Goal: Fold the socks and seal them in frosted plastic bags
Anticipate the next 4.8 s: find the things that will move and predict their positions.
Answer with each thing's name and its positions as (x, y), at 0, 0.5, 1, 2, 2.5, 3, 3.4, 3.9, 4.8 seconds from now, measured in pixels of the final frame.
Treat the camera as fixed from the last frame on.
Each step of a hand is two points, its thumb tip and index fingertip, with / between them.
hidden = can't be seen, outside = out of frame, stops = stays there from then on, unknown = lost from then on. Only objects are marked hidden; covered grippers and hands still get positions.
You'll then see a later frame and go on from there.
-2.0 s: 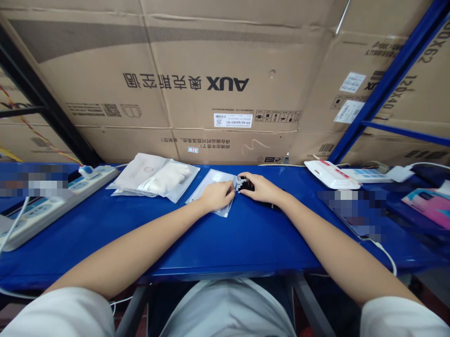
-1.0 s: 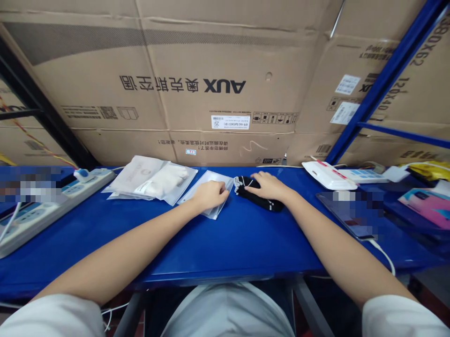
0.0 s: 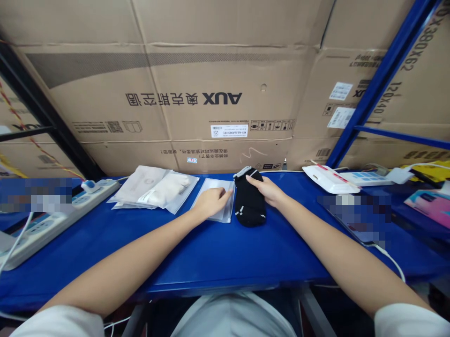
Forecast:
black socks with grey trim: (250, 199) (246, 212) (248, 225) (244, 216) (237, 197) (241, 186) (237, 186) (230, 190) (236, 192)
frosted ROCKBROS zip bag: (216, 199) (223, 197) (230, 181) (236, 179) (230, 177) (233, 181) (235, 185) (228, 190) (240, 191)
left hand: (231, 190)/(226, 200) (233, 193)/(231, 202) (240, 196)/(233, 200) (238, 188)/(240, 185) (224, 180)/(231, 182) (224, 186)/(228, 193) (250, 198)/(248, 215) (253, 205)/(257, 217) (236, 186)/(237, 183)
right hand: (245, 177)/(243, 180) (239, 182)/(235, 190) (236, 187)/(232, 184) (236, 186)/(234, 178) (233, 191)/(231, 194) (245, 183)/(242, 184) (238, 182)/(238, 181) (235, 188)/(236, 190) (235, 201)/(229, 190)

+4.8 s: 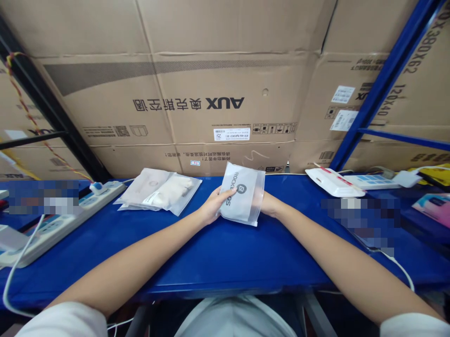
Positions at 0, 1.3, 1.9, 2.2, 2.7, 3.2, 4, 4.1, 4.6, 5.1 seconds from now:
black socks with grey trim: (238, 195) (241, 203) (242, 202) (231, 201) hidden hidden (236, 195) (236, 196) (237, 198) (251, 246)
frosted ROCKBROS zip bag: (242, 194) (243, 202) (245, 201) (233, 201) (241, 207) (242, 202) (238, 192) (239, 193) (239, 194) (255, 246)
left hand: (238, 189)/(240, 186) (248, 203)/(243, 190) (245, 195)/(240, 186) (224, 180)/(215, 172) (249, 214)/(251, 197) (250, 229)/(254, 198) (223, 177)/(228, 184) (227, 180)/(228, 187) (227, 183)/(224, 185) (245, 198)/(244, 208)
right hand: (237, 203)/(231, 192) (242, 187)/(240, 184) (243, 183)/(243, 182) (249, 184)/(248, 187) (227, 214)/(221, 200) (231, 219)/(222, 202) (249, 178)/(248, 180) (248, 182)/(248, 183) (247, 181)/(248, 182) (236, 195)/(241, 198)

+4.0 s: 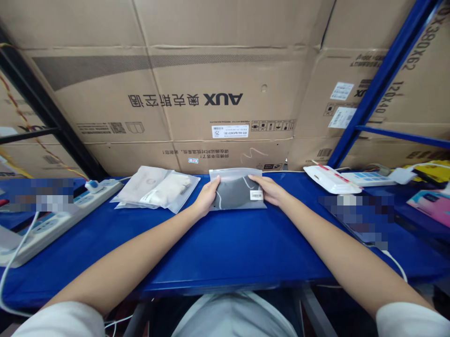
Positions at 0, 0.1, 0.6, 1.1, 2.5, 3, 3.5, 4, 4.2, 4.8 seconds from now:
black socks with grey trim: (234, 193) (235, 194) (236, 195) (250, 243) (231, 204) (193, 191) (204, 195) (225, 188) (225, 189) (244, 190)
frosted ROCKBROS zip bag: (237, 189) (237, 190) (236, 192) (253, 243) (209, 168) (129, 139) (145, 146) (201, 151) (204, 150) (234, 161)
frosted ROCKBROS zip bag: (141, 184) (141, 184) (141, 184) (141, 184) (141, 184) (151, 183) (181, 189) (203, 182) (200, 181) (179, 187)
frosted bag with white socks: (170, 191) (170, 191) (170, 191) (170, 191) (170, 191) (172, 198) (184, 212) (207, 203) (206, 203) (242, 208)
frosted bag with small dark item: hidden hidden hidden hidden hidden hidden (169, 217) (192, 212) (192, 210) (175, 203)
left hand: (221, 175)/(227, 182) (226, 178)/(226, 184) (226, 180)/(223, 183) (244, 196)/(242, 205) (228, 203)/(238, 196) (151, 182)/(139, 183) (183, 192)/(179, 184) (204, 180)/(202, 184) (203, 185)/(201, 179) (178, 183)/(180, 178)
right hand: (248, 176)/(246, 178) (246, 179)/(246, 180) (245, 179)/(247, 180) (234, 193)/(240, 196) (234, 197)/(232, 197) (200, 184)/(195, 183) (208, 184)/(205, 187) (227, 178)/(222, 179) (227, 180)/(222, 181) (241, 180)/(242, 182)

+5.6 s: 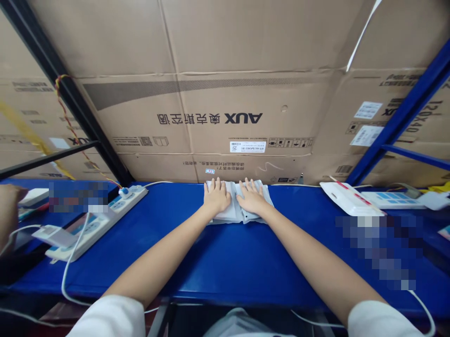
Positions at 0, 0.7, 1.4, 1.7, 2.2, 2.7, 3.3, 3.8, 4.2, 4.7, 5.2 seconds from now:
frosted ROCKBROS zip bag: (255, 201) (255, 189) stops
frosted ROCKBROS zip bag: (221, 202) (220, 206) (254, 246) (256, 249) (228, 207) (250, 240) (255, 240) (256, 216) (251, 214) (230, 197) (205, 206)
beige socks: (221, 200) (220, 205) (251, 238) (254, 244) (228, 206) (248, 235) (254, 234) (255, 211) (251, 207) (290, 182) (298, 209)
frosted bag with white socks: (253, 217) hidden hidden hidden hidden hidden hidden hidden hidden (263, 191) (263, 191)
frosted bag with small dark item: (226, 207) (237, 189) stops
left hand: (228, 190)/(224, 180) (226, 183)/(227, 180) (244, 208)/(241, 218) (245, 209)/(241, 219) (211, 180)/(212, 185) (236, 200)/(232, 209) (242, 202)/(242, 210) (230, 192)/(236, 196) (238, 199)/(240, 206) (220, 187)/(220, 187) (203, 184)/(201, 186)
right hand: (237, 195)/(240, 181) (242, 188)/(242, 181) (243, 204)/(246, 208) (244, 204)/(248, 212) (252, 210)/(261, 215) (251, 212)/(246, 208) (250, 224)/(246, 221) (254, 205)/(251, 200) (248, 208)/(247, 202) (300, 170)/(296, 168) (281, 199)/(287, 190)

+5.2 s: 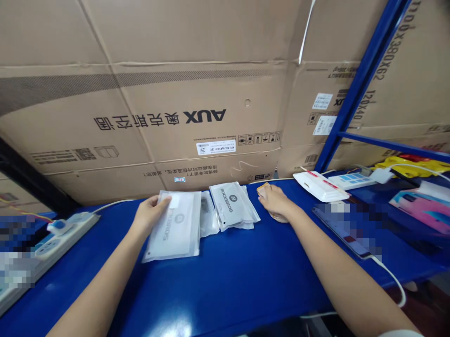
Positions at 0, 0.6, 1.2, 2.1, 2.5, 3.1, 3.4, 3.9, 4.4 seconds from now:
black socks with grey trim: (231, 204) (231, 204) (231, 204) (225, 246) (228, 253) (231, 279) (229, 266) (217, 264) (205, 236)
frosted ROCKBROS zip bag: (233, 204) (233, 204) (233, 204) (225, 248) (228, 261) (233, 282) (230, 270) (220, 265) (205, 233)
frosted ROCKBROS zip bag: (174, 225) (165, 225) (140, 223) stops
beige socks: (276, 208) (267, 194) (294, 195) stops
left hand: (171, 198)/(169, 200) (195, 210)/(187, 202) (174, 205)/(174, 197) (212, 215)/(213, 214) (217, 221)/(211, 225) (227, 227)/(223, 237) (220, 220)/(214, 231) (212, 215)/(206, 226) (190, 199)/(186, 208)
right hand: (260, 198)/(265, 188) (257, 197)/(263, 185) (257, 187)/(257, 192) (227, 216)/(243, 227) (231, 217)/(238, 205) (218, 222)/(229, 230) (221, 215)/(232, 225) (223, 227)/(234, 231) (241, 225)/(253, 230)

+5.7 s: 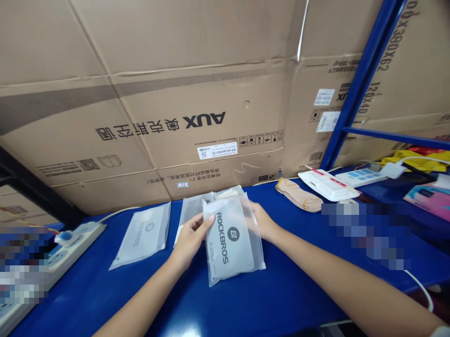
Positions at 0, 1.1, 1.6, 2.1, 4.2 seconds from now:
black socks with grey trim: (231, 242) (276, 206) (264, 193) (275, 206) (281, 200)
frosted ROCKBROS zip bag: (233, 238) (191, 228) (165, 228) (152, 226) (143, 232)
frosted bag with white socks: (230, 194) (230, 194) (230, 194) (230, 194) (237, 212)
left hand: (214, 216)/(218, 214) (179, 219)/(181, 213) (155, 219)/(158, 208) (142, 212)/(128, 199) (167, 202)/(165, 198)
right hand: (231, 221)/(227, 206) (267, 192)/(270, 186) (264, 202)/(264, 187) (264, 195)/(269, 186) (250, 206)/(249, 204)

